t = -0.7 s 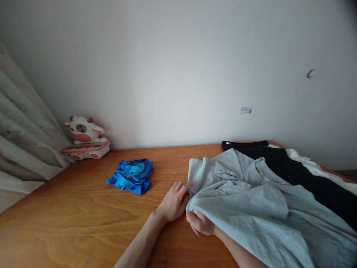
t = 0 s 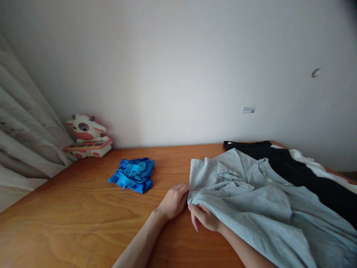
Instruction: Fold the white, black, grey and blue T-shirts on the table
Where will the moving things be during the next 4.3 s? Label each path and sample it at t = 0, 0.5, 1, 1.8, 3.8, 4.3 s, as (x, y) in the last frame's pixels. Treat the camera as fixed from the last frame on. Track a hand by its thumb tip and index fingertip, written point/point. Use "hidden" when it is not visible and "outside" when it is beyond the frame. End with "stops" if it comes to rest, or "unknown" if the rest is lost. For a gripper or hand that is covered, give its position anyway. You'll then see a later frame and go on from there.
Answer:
grey T-shirt: (259, 199) (244, 192) (188, 174) (195, 187) (180, 187) (141, 166)
left hand: (189, 192)/(196, 193) (165, 172)/(166, 171) unknown
right hand: (185, 204)/(200, 233) (195, 193)/(199, 205) (204, 181)/(204, 189) (213, 172)/(219, 164) (199, 177)/(196, 179) (201, 178)/(200, 181)

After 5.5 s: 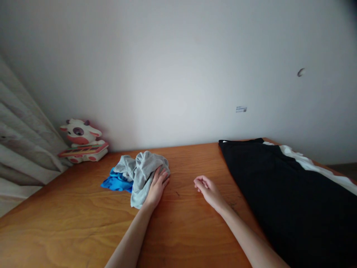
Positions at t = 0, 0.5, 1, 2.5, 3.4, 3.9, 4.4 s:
grey T-shirt: (143, 174) (112, 177) (101, 181) (86, 190) stops
blue T-shirt: (117, 182) (86, 183) (75, 183) (112, 166) stops
black T-shirt: (289, 196) (289, 196) (289, 196) (289, 196) (289, 196) (279, 195) (247, 194)
left hand: (165, 173)/(164, 165) (133, 175)/(124, 175) (120, 176)/(116, 175) (179, 187)/(180, 180) (188, 198)/(191, 188) (188, 198)/(190, 188) (181, 189)/(183, 176)
right hand: (194, 180)/(195, 183) (194, 180)/(195, 183) (194, 180)/(195, 184) (218, 166)/(214, 171) (245, 168)/(236, 172) (227, 166)/(218, 176) (188, 193)/(196, 212)

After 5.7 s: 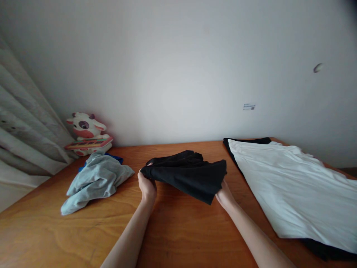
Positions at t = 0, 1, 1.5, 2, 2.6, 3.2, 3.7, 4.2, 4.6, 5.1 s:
black T-shirt: (187, 175) (181, 183) (179, 180) (130, 166) (138, 171) stops
left hand: (144, 169)/(152, 164) (179, 183)/(175, 174) (162, 166)/(160, 166) (117, 173)/(117, 172) (130, 175)/(120, 168) (186, 190)/(189, 184) stops

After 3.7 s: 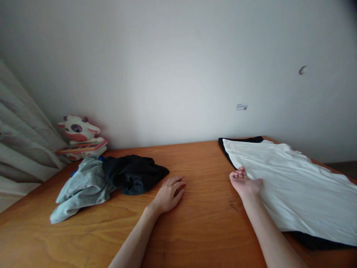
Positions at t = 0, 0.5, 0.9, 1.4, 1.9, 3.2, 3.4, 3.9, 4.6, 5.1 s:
white T-shirt: (288, 188) (288, 188) (288, 188) (286, 187) (286, 187) (253, 189) (252, 189) (252, 189) (245, 188) (241, 188)
left hand: (182, 191)/(185, 184) (182, 191)/(185, 185) (182, 191)/(185, 185) (182, 191)/(186, 185) (183, 191)/(186, 185) (186, 195)/(187, 174) (190, 199)/(194, 182) (193, 200)/(198, 195) (180, 188)/(187, 184) (182, 191)/(189, 188)
right hand: (262, 181)/(247, 170) (249, 174)/(248, 167) (239, 167)/(239, 170) (257, 178)/(247, 169) (241, 170)/(241, 170) (196, 204)/(208, 228) (193, 205)/(204, 227) (190, 199)/(198, 219) (204, 169)/(192, 190) (215, 167)/(213, 166)

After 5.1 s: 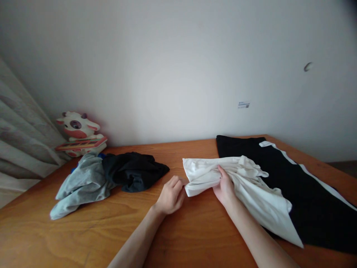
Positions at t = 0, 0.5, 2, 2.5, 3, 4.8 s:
white T-shirt: (243, 186) (210, 186) (168, 178) (188, 187) (189, 188) (137, 173)
left hand: (183, 189)/(190, 186) (193, 200)/(184, 168) (146, 167)/(154, 162) (191, 205)/(190, 178) (186, 193)/(176, 166) (118, 168)/(109, 176)
right hand: (217, 165)/(214, 164) (195, 184)/(193, 181) (197, 173)/(197, 169) (186, 203)/(186, 174) (190, 197)/(185, 192) (225, 162)/(224, 163)

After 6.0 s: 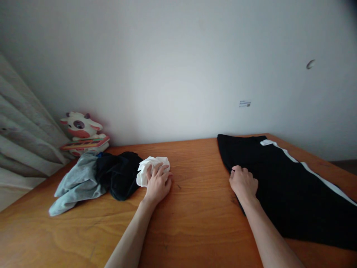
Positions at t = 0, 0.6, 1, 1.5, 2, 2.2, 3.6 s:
white T-shirt: (153, 170) (146, 173) stops
black garment with white stripe: (283, 187) (283, 187) (283, 188) (282, 187) (281, 187) (280, 188) (227, 189)
left hand: (168, 177)/(172, 177) (176, 187)/(182, 189) (177, 187)/(182, 190) (177, 188)/(183, 190) (177, 187)/(183, 190) (178, 187)/(183, 189) (177, 181)/(184, 178)
right hand: (235, 171)/(234, 170) (235, 172)/(235, 173) (234, 172)/(233, 170) (232, 171)/(237, 175) (230, 168)/(231, 175) (227, 164)/(226, 173) (189, 218)/(185, 216)

